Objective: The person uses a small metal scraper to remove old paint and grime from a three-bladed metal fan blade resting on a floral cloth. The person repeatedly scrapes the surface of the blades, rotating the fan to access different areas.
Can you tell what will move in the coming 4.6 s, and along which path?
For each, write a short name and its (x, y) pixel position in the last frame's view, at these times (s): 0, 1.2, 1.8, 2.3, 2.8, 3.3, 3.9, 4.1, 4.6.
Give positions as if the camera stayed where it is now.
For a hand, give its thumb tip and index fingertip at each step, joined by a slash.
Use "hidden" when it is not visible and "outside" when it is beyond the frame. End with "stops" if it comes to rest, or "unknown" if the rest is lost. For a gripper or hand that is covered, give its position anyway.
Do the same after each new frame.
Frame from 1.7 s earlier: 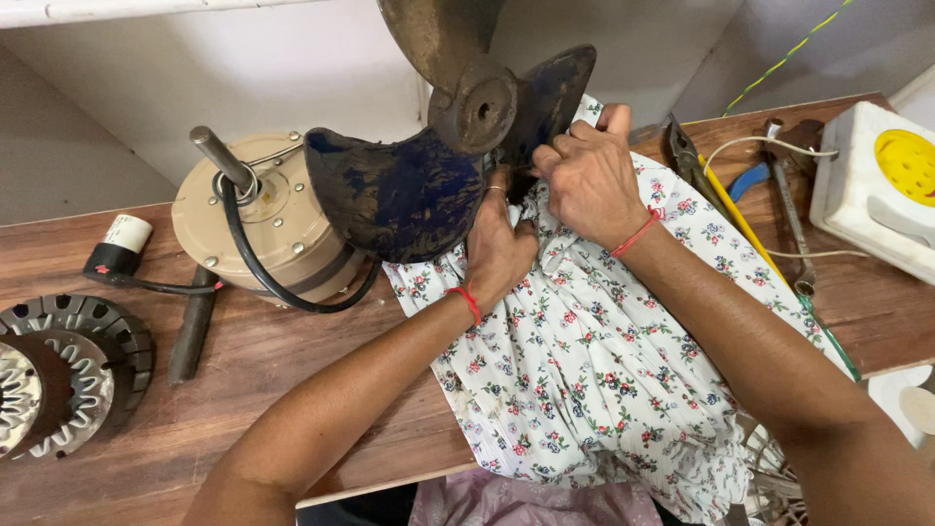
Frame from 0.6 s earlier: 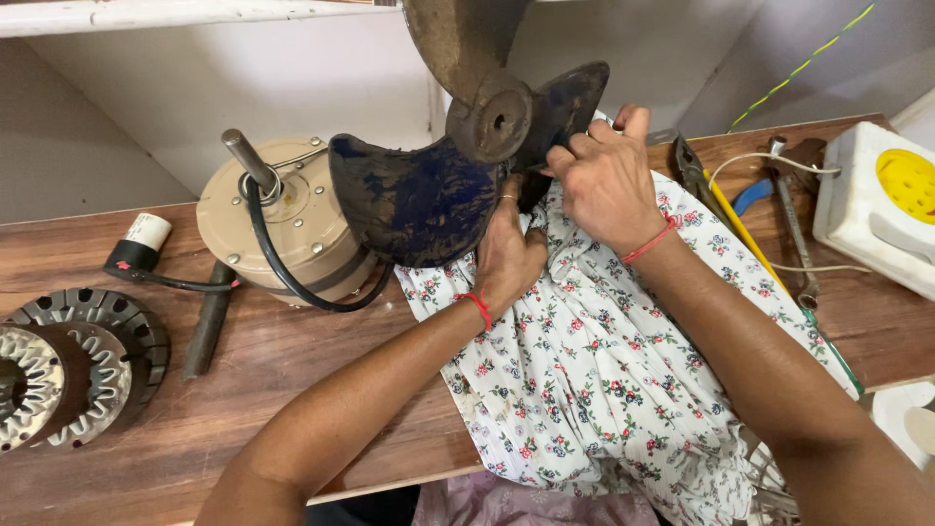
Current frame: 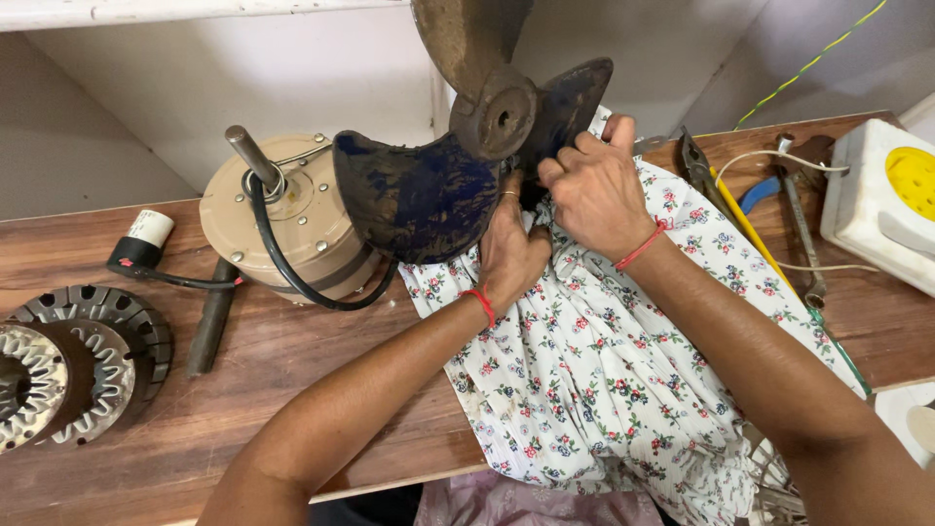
flat metal scraper: (640, 145) hidden (585, 156) (571, 179) hidden hidden hidden (569, 159) (559, 187)
left hand: (537, 228)/(513, 170) (543, 223)/(510, 165) (555, 236)/(509, 169) (552, 237)/(512, 168) (551, 236)/(511, 169) (544, 237)/(513, 166) (562, 239)/(511, 168) stops
right hand: (557, 188)/(556, 183) (581, 161)/(585, 158) (590, 159)/(596, 156) (577, 178)/(572, 176) (574, 193)/(571, 187) (559, 205)/(561, 200) (580, 172)/(585, 167) (587, 159)/(591, 159) (565, 188)/(566, 185)

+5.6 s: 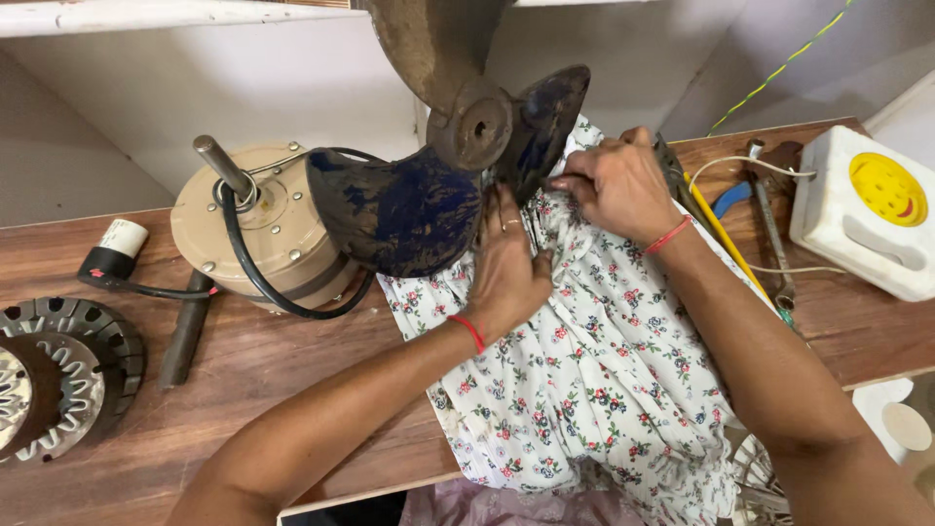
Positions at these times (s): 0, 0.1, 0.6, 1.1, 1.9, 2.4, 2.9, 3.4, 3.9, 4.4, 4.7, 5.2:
grimy blue three-bladed fan blade: (475, 129) (482, 125) (482, 125) (482, 125) (539, 18) (572, 82) (534, 111) (531, 107) (521, 101) (503, 114) stops
flat metal scraper: (567, 181) (570, 190) (568, 170) (581, 158) (594, 149) (594, 149) (594, 149) (591, 162) (634, 156) (596, 107) (686, 74) (728, 40)
left hand: (541, 248)/(495, 180) (551, 255)/(503, 194) (573, 234)/(553, 229) (520, 93)/(464, 17) outside (470, 194)/(412, 144) (502, 199)/(460, 164) (509, 188)/(480, 165) (485, 156)/(464, 146) (368, 143)/(507, 144) (354, 140)/(520, 129) (460, 157)/(509, 195)
right hand: (564, 189)/(571, 186) (563, 195)/(571, 191) (575, 183)/(576, 178) (574, 181)/(580, 176) (584, 184)/(569, 159) (688, 71)/(696, 72) unknown

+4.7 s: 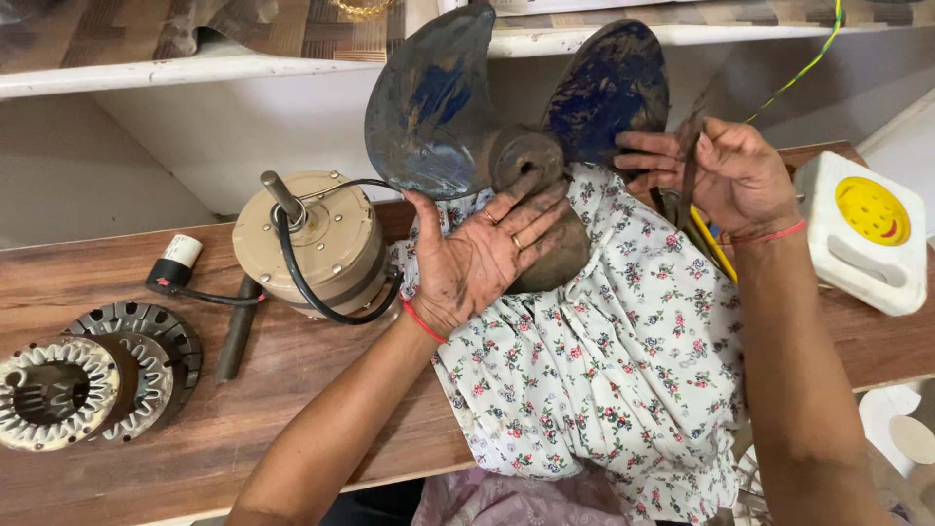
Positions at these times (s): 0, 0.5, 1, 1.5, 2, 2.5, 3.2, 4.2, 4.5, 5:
grimy blue three-bladed fan blade: (526, 167) (526, 167) (539, 165) (547, 148) stops
flat metal scraper: (688, 175) (723, 151) (612, 214) (626, 202) (615, 201) (602, 206) (629, 214) (619, 211) (588, 227) (628, 218)
left hand: (400, 189)/(544, 180) (492, 207)/(531, 235) (518, 245)/(499, 227) (521, 224)/(512, 212) (527, 234)/(521, 201) (523, 238)/(530, 205) (524, 235)/(527, 202) (527, 236)/(536, 208) (527, 236)/(534, 208) (526, 231)/(526, 200)
right hand: (702, 139)/(675, 148) (720, 126)/(722, 149) (610, 231)/(600, 210) (618, 209)/(633, 192) (618, 208)/(640, 203) (605, 206)/(609, 195) (624, 208)/(640, 206) (617, 214)/(625, 196) (595, 233)/(589, 210) (622, 215)/(634, 204)

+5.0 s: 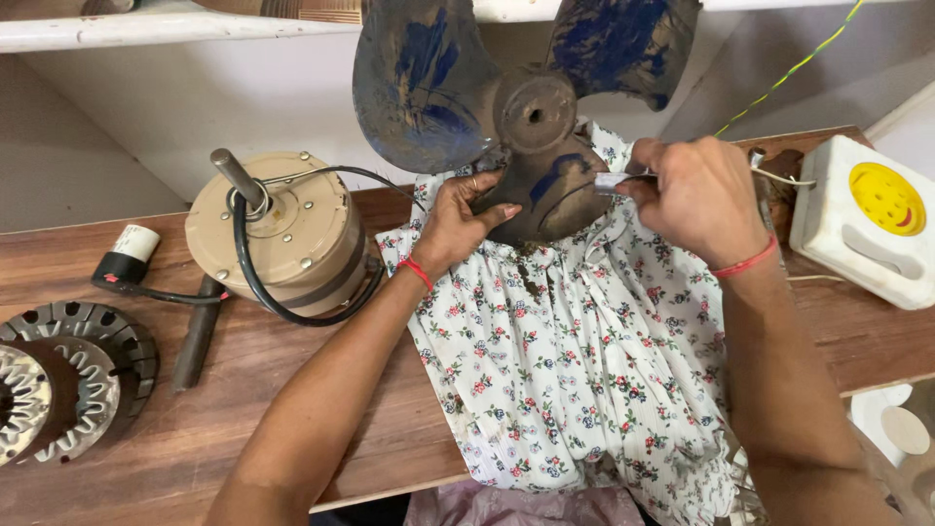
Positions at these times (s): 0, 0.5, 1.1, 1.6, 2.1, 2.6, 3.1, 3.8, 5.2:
flat metal scraper: (631, 181) (637, 176) (625, 172) (615, 177) (605, 182) (583, 209) (640, 153) (611, 184) (536, 251)
left hand: (515, 211)/(514, 178) (518, 213)/(524, 182) (517, 214)/(525, 187) (517, 213)/(524, 188) (516, 213)/(522, 186) (512, 211)/(517, 184) (513, 212)/(518, 186) (522, 216)/(526, 192) (512, 217)/(502, 163)
right hand: (620, 189)/(632, 177) (644, 182)/(653, 174) (642, 194)/(634, 172) (623, 190)/(622, 176) (609, 190)/(612, 181) (595, 214)/(590, 200) (612, 163)/(623, 160) (578, 186)/(613, 187) (553, 252)/(528, 225)

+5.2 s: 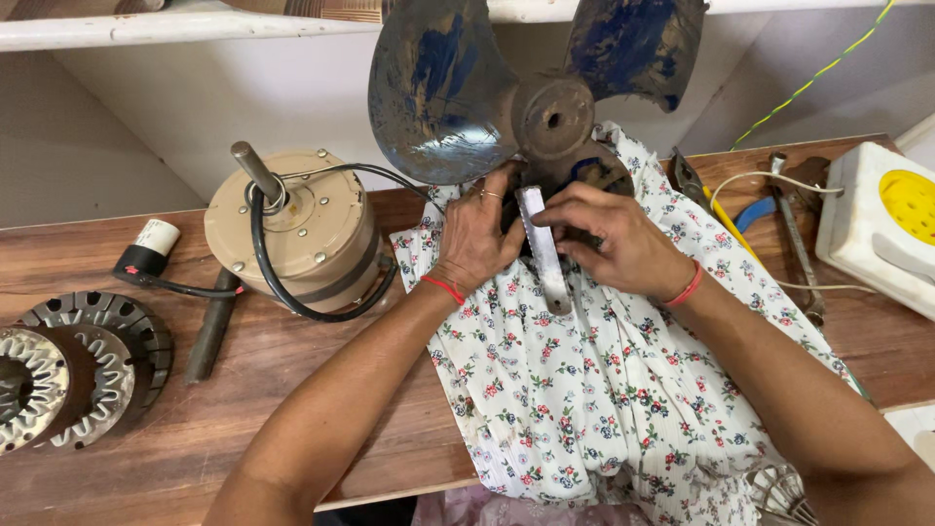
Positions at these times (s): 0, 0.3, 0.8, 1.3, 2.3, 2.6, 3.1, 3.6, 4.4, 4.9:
grimy blue three-bladed fan blade: (551, 120) (552, 121) (551, 118) (549, 118) (548, 120) (544, 118) (540, 118) stops
flat metal scraper: (544, 248) (547, 254) (651, 148) (606, 162) (583, 190) (589, 183) (590, 182) (628, 159) (567, 194) (612, 165)
left hand: (521, 215)/(511, 159) (527, 214)/(513, 159) (540, 238)/(540, 206) (536, 238)/(540, 209) (541, 238)/(544, 211) (541, 237)/(545, 210) (539, 234)/(543, 208) (539, 232)/(542, 209) (545, 239)/(544, 206) (525, 236)/(534, 183)
right hand: (562, 250)/(536, 222) (569, 231)/(548, 218) (605, 168)/(604, 160) (565, 190)/(567, 189) (572, 195)/(572, 193) (575, 193)/(580, 195) (574, 190)/(576, 190) (580, 184)/(581, 181) (563, 200)/(567, 199) (574, 189)/(571, 186)

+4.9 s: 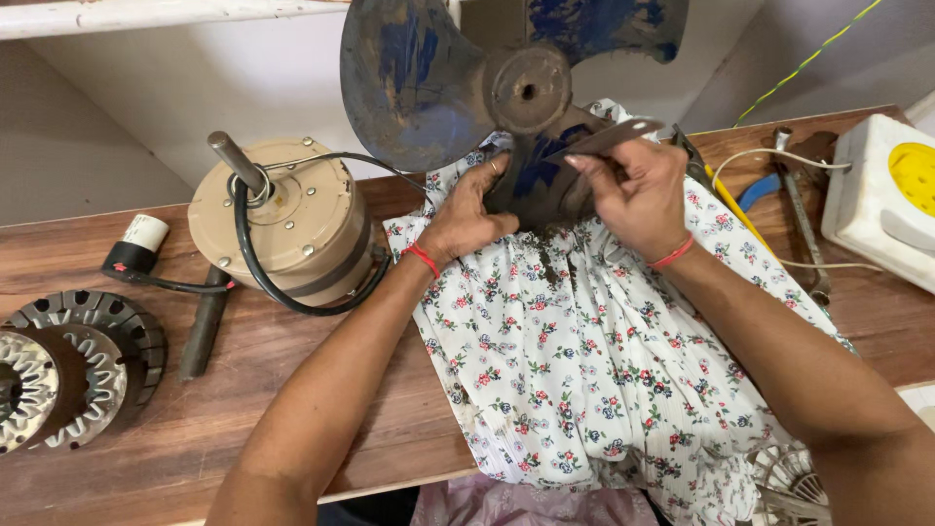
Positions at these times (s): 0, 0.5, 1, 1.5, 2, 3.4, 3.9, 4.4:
grimy blue three-bladed fan blade: (526, 92) (522, 95) (524, 94) (520, 92) (522, 93) (512, 87) (517, 89) (506, 92)
flat metal scraper: (602, 143) (559, 173) (634, 124) (583, 156) (620, 135) (602, 132) (605, 141) (597, 142)
left hand: (517, 220)/(525, 165) (522, 181)/(521, 185) (519, 180)/(501, 194) (519, 178)/(493, 194) (517, 179)/(492, 194) (509, 175)/(482, 187) stops
right hand: (564, 170)/(561, 166) (560, 185)/(575, 188) (583, 162)/(582, 161) (573, 179)/(578, 163) (582, 169)/(592, 149) (584, 175)/(593, 152) stops

